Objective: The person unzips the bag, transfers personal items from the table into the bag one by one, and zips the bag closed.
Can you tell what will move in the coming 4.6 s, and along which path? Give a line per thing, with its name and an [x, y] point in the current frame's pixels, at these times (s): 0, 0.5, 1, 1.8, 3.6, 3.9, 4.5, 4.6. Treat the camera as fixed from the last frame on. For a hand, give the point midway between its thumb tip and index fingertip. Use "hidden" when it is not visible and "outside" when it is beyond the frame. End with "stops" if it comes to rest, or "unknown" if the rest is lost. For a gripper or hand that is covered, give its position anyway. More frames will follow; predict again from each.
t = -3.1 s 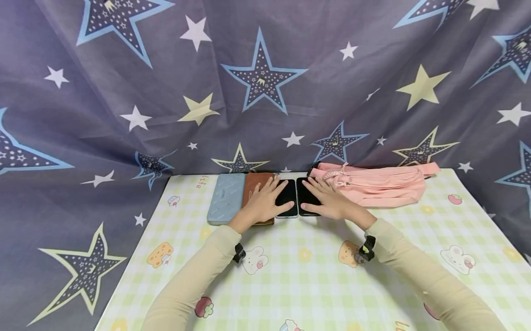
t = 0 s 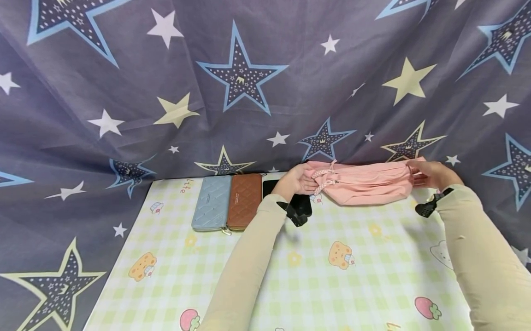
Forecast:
pink waist bag: [365, 183] [365, 182] [366, 182] [361, 175] [351, 171] [350, 174] [356, 175] [356, 175]
left hand: [306, 175] [307, 174] [308, 175] [307, 169] [299, 166] [301, 170] [307, 173] [307, 173]

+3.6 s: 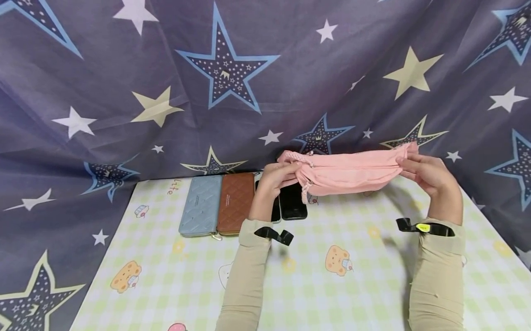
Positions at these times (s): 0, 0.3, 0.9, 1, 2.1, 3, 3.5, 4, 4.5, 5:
pink waist bag: [349, 172] [349, 176] [355, 177] [355, 176] [352, 181] [349, 183] [354, 182] [353, 181] [351, 183] [348, 184]
left hand: [293, 166] [296, 170] [302, 173] [302, 173] [300, 175] stops
right hand: [389, 157] [387, 162] [395, 157] [396, 157] [386, 161] [372, 149] [305, 156] [297, 162] [303, 161] [321, 164]

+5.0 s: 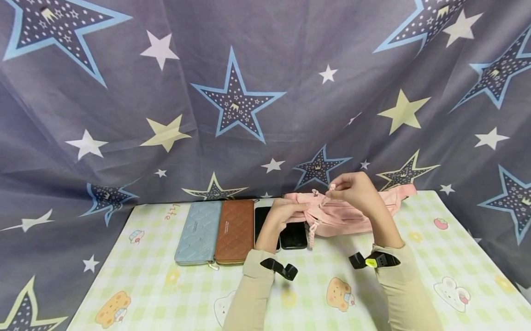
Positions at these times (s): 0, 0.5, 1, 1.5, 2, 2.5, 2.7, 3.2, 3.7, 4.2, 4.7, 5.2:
right hand: [322, 192] [333, 191] [340, 185] [343, 185] [355, 183] [362, 183] [367, 181] [372, 180] [377, 181] [385, 183] [395, 181] [400, 183]

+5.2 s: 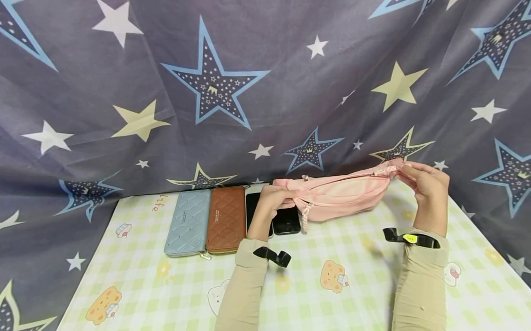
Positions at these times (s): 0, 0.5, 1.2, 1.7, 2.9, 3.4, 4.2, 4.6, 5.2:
left hand: [289, 193] [288, 193] [288, 194] [286, 194] [285, 190] [285, 190] [278, 190] [280, 175] [307, 175]
right hand: [394, 164] [400, 166] [409, 171] [403, 173] [378, 183] [376, 184] [375, 183] [369, 178] [351, 187]

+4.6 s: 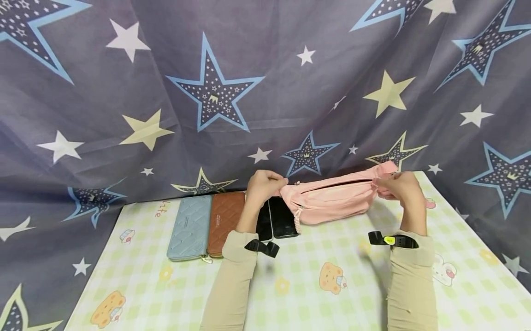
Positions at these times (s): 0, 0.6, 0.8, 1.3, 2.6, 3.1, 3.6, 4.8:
pink waist bag: [334, 198] [336, 197] [336, 198] [336, 198] [367, 180] [334, 204] [328, 220] [331, 218]
left hand: [279, 181] [306, 181] [312, 183] [312, 188] [350, 191] [327, 214] [312, 221] [308, 222]
right hand: [366, 182] [348, 192] [341, 194] [346, 195] [362, 151] [332, 174] [330, 201] [339, 186]

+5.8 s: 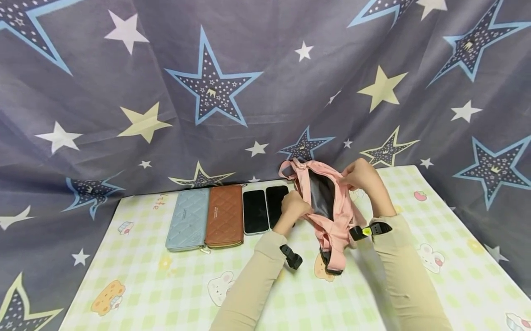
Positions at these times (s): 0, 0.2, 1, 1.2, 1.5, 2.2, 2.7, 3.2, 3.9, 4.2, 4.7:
left hand: [301, 207] [299, 202] [293, 205] [293, 206] [293, 205] [297, 206] [296, 203] [293, 203] [294, 203] [292, 199] [287, 174]
right hand: [333, 182] [328, 187] [322, 189] [322, 188] [326, 188] [333, 189] [330, 186] stops

